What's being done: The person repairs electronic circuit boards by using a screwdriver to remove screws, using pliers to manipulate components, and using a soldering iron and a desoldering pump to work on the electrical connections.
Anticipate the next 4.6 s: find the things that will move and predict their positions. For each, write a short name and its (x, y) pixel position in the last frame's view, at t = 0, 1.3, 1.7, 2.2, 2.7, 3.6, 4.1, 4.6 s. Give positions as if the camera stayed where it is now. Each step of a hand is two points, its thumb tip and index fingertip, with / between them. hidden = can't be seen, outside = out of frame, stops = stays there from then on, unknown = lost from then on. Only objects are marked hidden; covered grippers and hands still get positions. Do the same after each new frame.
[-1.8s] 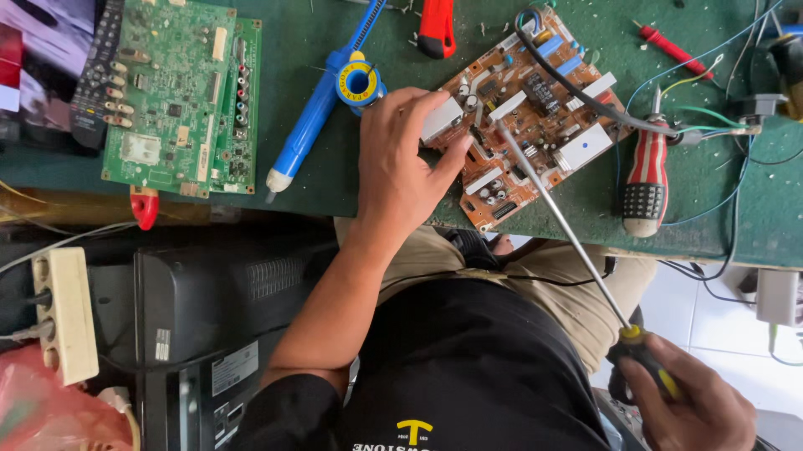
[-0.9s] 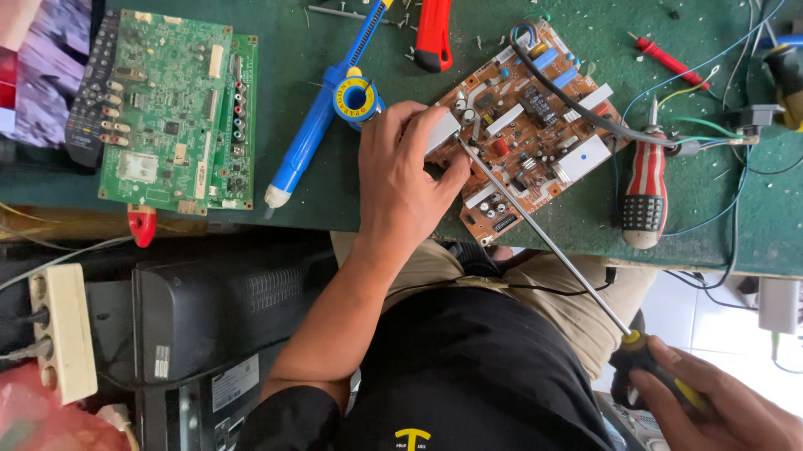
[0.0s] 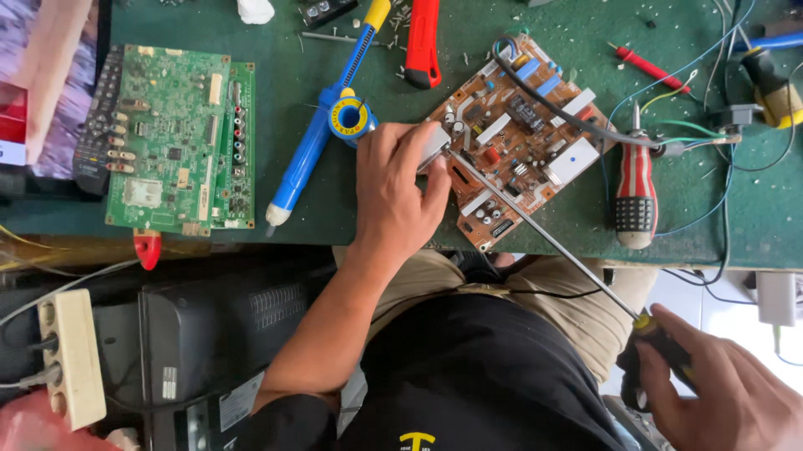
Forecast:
long screwdriver with black and yellow handle: (607, 291) (661, 283) (678, 292) (685, 284) (725, 283) outside outside outside
left hand: (436, 159)/(437, 125) (450, 158)/(440, 114) (441, 165)/(467, 146) (444, 166)/(459, 158) (453, 166)/(464, 153) (461, 164)/(461, 167) (459, 148)/(463, 152) (383, 16)/(375, 0)
right hand: (643, 338)/(659, 306) (618, 275)/(636, 235) (619, 255)/(624, 246) (607, 228)/(628, 226) (586, 214)/(597, 215) outside outside outside

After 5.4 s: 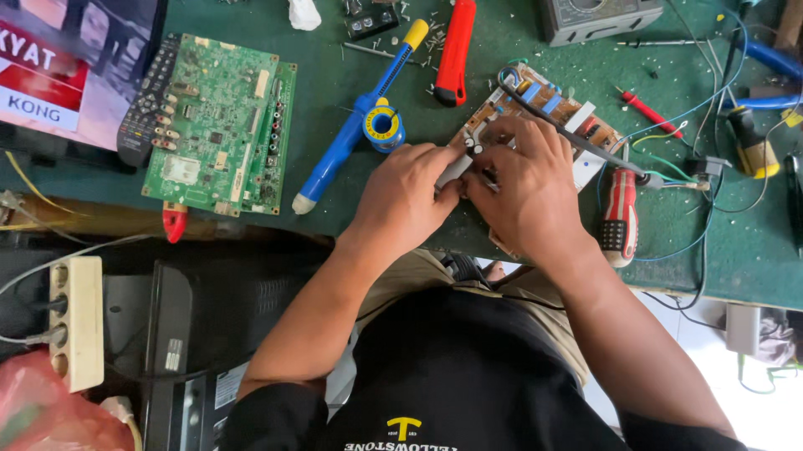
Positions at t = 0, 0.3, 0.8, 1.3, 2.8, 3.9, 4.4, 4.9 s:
red utility knife: (455, 50) (455, 50) (455, 50) (468, 31) (458, 205) (480, 200) (467, 208) (444, 84)
stubby stars-and-stripes screwdriver: (620, 210) (620, 210) (620, 210) (620, 210) (589, 245) (523, 203) (584, 154) (720, 155)
left hand: (458, 183)/(461, 158) (456, 183)/(464, 154) (460, 183)/(468, 143) (461, 47)/(446, 40) (428, 240)/(441, 185) (426, 239)/(433, 186) (416, 238)/(423, 201) (419, 117)/(415, 68)
right hand: (472, 173)/(483, 168) (473, 172)/(483, 173) (473, 170)/(483, 165) (593, 225)/(639, 197) (580, 262)/(592, 227) (518, 227)/(515, 185) (574, 184)/(609, 143) (703, 176)/(740, 152)

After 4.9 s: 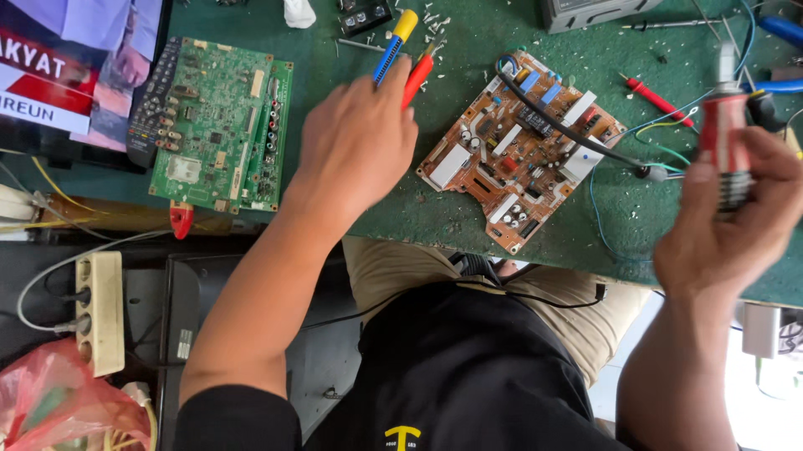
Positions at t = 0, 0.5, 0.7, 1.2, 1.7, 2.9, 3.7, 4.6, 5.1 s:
brown power circuit board with green underside: (522, 150) (531, 153) (532, 153) (535, 151) (546, 168) (533, 193) (534, 170) (528, 161) (541, 175)
red utility knife: (417, 78) (448, 104) stops
stubby stars-and-stripes screwdriver: (726, 144) (801, 144) (780, 136) (660, 148) stops
left hand: (409, 111)/(404, 61) (452, 180)/(471, 159) (455, 162)/(458, 168) (459, 163)/(463, 164) (520, 182)/(506, 156) (499, 301)/(519, 293) (452, 231)/(448, 197) (456, 204)/(452, 179) (463, 209)/(462, 189)
right hand: (705, 167)/(745, 141) (785, 171)/outside (761, 173)/(778, 140) (558, 218)/(591, 195) (555, 229)/(571, 175) (619, 214)/(628, 172) outside outside unknown

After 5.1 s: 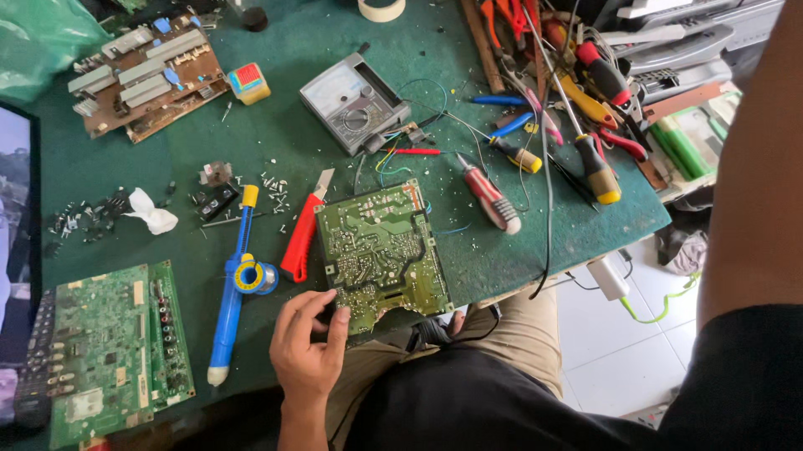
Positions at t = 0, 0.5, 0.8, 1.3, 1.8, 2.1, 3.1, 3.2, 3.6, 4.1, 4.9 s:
light blue soldering iron: (493, 26) (515, 168) (529, 258) (493, 259) (495, 266) (413, 324) (523, 304) (505, 307) (485, 319) (477, 317) (466, 320)
blue and yellow solder spool: (255, 277) (255, 277) (256, 274) (221, 291) (311, 380) (388, 395) (324, 353) (338, 353) (392, 309) stops
left hand: (341, 310)/(333, 295) (269, 311)/(262, 299) (271, 289)/(238, 264) (220, 299)/(191, 289) (342, 382)/(311, 346) (417, 428)/(403, 371) (343, 331)/(326, 334) (356, 329)/(341, 333) (402, 307)/(387, 293) (403, 301)/(386, 290) (402, 299)/(384, 290)

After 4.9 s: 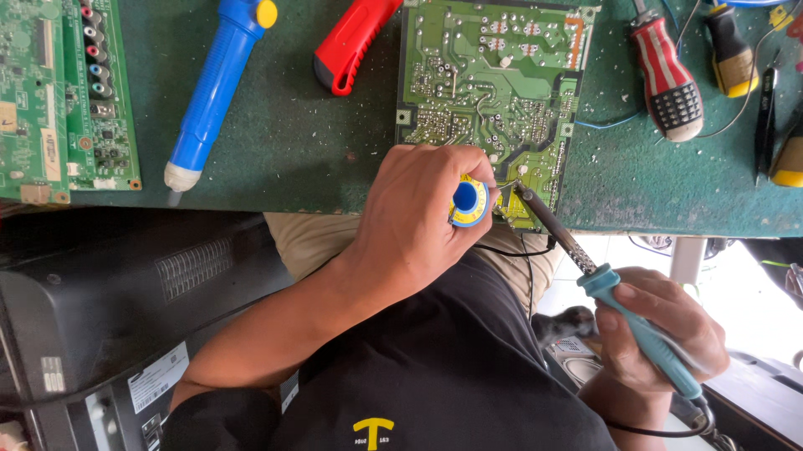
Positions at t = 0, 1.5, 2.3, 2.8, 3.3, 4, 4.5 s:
blue and yellow solder spool: (468, 200) (473, 201) (477, 201) (480, 199) (480, 200) (483, 203) (491, 205)
left hand: (490, 196)/(484, 178) (490, 198)/(488, 180) (489, 202)/(494, 183) (493, 196)/(496, 179) (498, 194)/(496, 180) (494, 206)/(499, 184) (500, 210)/(507, 180)

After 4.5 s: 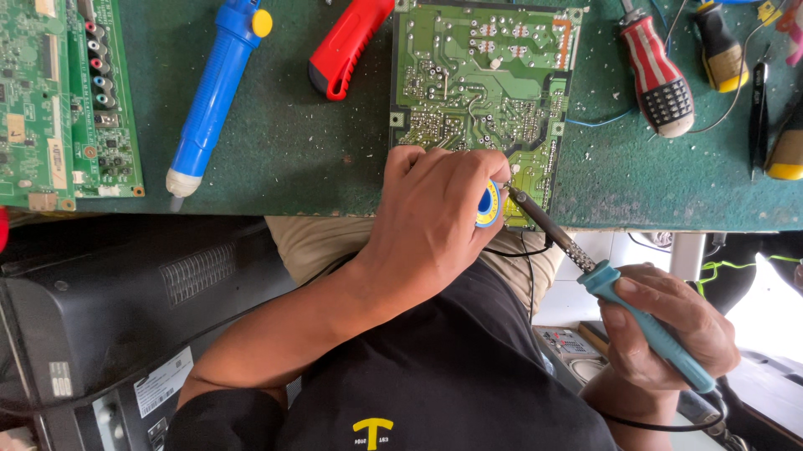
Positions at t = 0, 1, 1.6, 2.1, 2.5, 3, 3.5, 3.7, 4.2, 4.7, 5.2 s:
light blue soldering iron: (600, 278) (597, 276) (606, 278) (686, 260) (774, 291) (699, 265) (595, 281) (594, 279) (594, 282) stops
blue and yellow solder spool: (487, 204) (283, 145) stops
blue desoldering pump with yellow cap: (221, 75) (205, 66) (32, 73) (444, 229) (486, 297) (512, 297) (358, 201) (369, 185) (424, 146) (450, 137) (458, 127)
left hand: (495, 209)/(501, 179) (211, 97)/(189, 69) (28, 121)/outside (452, 284)/(472, 231) (508, 368)/(490, 271) (534, 354)/(517, 271) (449, 311)/(443, 153) (462, 261)/(460, 119) (531, 262)/(525, 90) (555, 256)/(548, 88) (570, 248)/(557, 87)
right hand: (614, 303)/(629, 286) (611, 300)/(626, 278) (619, 301)/(635, 285) (719, 310)/(716, 271) outside (751, 347)/(741, 289) (607, 300)/(616, 289) (604, 297)/(616, 288) (605, 302)/(615, 292) (602, 305)/(613, 296) (598, 309)/(608, 299)

